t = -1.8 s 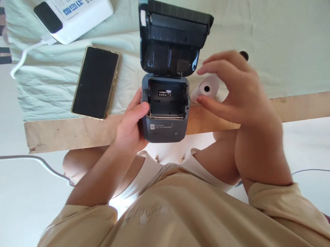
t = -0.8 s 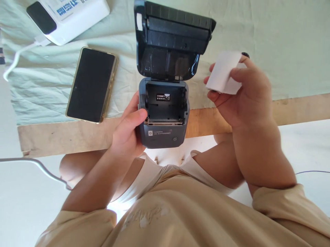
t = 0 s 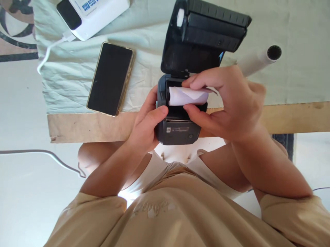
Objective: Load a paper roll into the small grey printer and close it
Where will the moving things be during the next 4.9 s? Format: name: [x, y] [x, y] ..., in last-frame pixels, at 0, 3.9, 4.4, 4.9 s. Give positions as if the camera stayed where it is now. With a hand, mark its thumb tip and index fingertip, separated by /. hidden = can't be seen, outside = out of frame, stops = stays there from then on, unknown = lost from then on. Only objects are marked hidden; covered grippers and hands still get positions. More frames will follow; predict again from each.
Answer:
small grey printer: [180, 110] hidden [172, 102] [183, 104]

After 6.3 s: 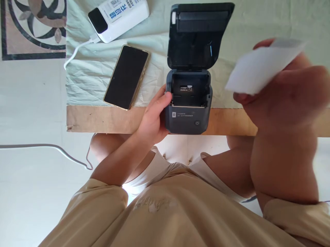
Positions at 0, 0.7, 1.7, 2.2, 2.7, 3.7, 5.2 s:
small grey printer: [189, 97] [187, 96] [190, 99] [188, 103] [189, 98] [187, 103] [198, 106]
white paper roll with narrow core: [260, 69] [226, 82] stops
white paper roll with wide black core: [264, 65] [264, 65] [218, 97] [199, 92] [189, 106] hidden hidden
left hand: [172, 88]/[180, 88] [170, 87]/[179, 90] [177, 89]/[183, 85] [180, 92]/[179, 84] [173, 92]/[182, 89] [175, 99]/[183, 87] [178, 90]/[190, 88]
right hand: [285, 89]/[240, 57] [269, 62]/[291, 33] [207, 111]/[194, 92] [205, 92]/[207, 102] [193, 114]/[196, 127] [191, 120]/[185, 92] [205, 101]/[208, 98]

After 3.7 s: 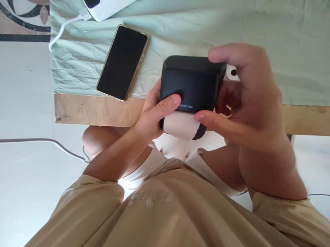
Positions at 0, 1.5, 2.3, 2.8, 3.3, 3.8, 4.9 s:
small grey printer: [191, 93] [202, 97] [202, 94] [191, 92] [191, 90] [190, 91] [187, 92]
white paper roll with narrow core: [233, 73] [233, 73] [233, 73] [233, 73] [233, 73] [226, 75] [235, 62]
white paper roll with wide black core: hidden hidden [198, 103] outside [264, 56] [270, 58] [270, 58]
left hand: [177, 88]/[186, 76] [182, 77]/[194, 77] [193, 82]/[197, 76] [170, 70]/[181, 74] [175, 68]/[183, 74] [170, 68]/[181, 73] [161, 71]/[178, 76]
right hand: [194, 112]/[190, 79] [211, 91]/[214, 88] [210, 100]/[202, 102] [328, 27]/outside [251, 75]/[267, 47] [213, 83]/[218, 55] [242, 56]/[236, 52]

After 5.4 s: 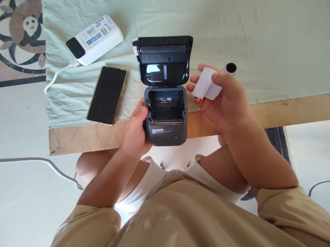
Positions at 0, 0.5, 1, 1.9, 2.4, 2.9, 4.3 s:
small grey printer: [166, 111] [172, 114] [170, 111] [169, 110] [171, 112] [172, 109] [167, 109]
white paper roll with narrow core: [205, 84] [179, 103] [171, 117] hidden hidden hidden [236, 69]
left hand: [141, 99]/[156, 99] [166, 116]/[161, 94] [154, 110]/[162, 100] [168, 129]/[160, 100] [155, 111]/[167, 100] [147, 96]/[157, 108] [148, 99]/[160, 97]
right hand: [206, 72]/[201, 68] [179, 109]/[178, 105] [176, 122]/[177, 129] [173, 124]/[180, 112] [176, 127]/[175, 89] unknown

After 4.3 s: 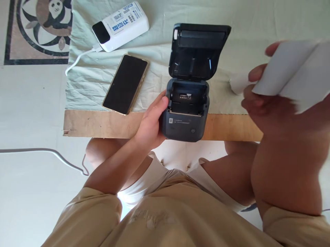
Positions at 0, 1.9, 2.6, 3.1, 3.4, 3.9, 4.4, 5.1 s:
small grey printer: [186, 106] [192, 108] [192, 109] [192, 107] [193, 107] [193, 104] [189, 110] [191, 107]
white paper roll with narrow core: [284, 70] [220, 89] stops
white paper roll with wide black core: [240, 83] [271, 68] [202, 98] [194, 116] [195, 116] hidden hidden hidden
left hand: [170, 92]/[180, 92] [180, 96]/[182, 91] [190, 113]/[184, 91] [190, 116]/[184, 93] [191, 127]/[184, 89] [194, 125]/[180, 91] [182, 112]/[181, 94] [171, 94]/[178, 101]
right hand: [310, 71]/[238, 67] [253, 80]/[286, 29] [206, 100]/[201, 105] [193, 126]/[196, 135] [234, 97]/[239, 75] [201, 114]/[203, 114] [194, 118]/[196, 92] [196, 123]/[194, 91]

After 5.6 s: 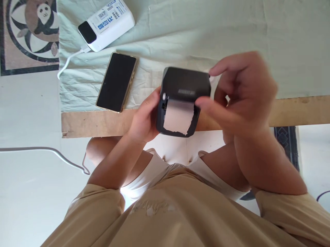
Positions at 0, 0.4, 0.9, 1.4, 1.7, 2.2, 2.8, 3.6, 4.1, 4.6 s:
white paper roll with narrow core: [205, 78] [205, 78] [205, 78] [205, 78] [205, 78] [206, 79] [197, 89] [180, 108] [181, 107] hidden
white paper roll with wide black core: [179, 113] [189, 104] [224, 81] [257, 60] [244, 65] [240, 61] stops
left hand: [161, 89]/[173, 91] [176, 99]/[180, 88] [173, 97]/[177, 86] [158, 89]/[169, 86] [157, 87]/[169, 87] [159, 88]/[170, 87] [167, 93]/[169, 83] [166, 97]/[171, 84] [178, 111]/[171, 82] [176, 112]/[168, 87]
right hand: [195, 99]/[204, 80] [197, 96]/[192, 98] unknown

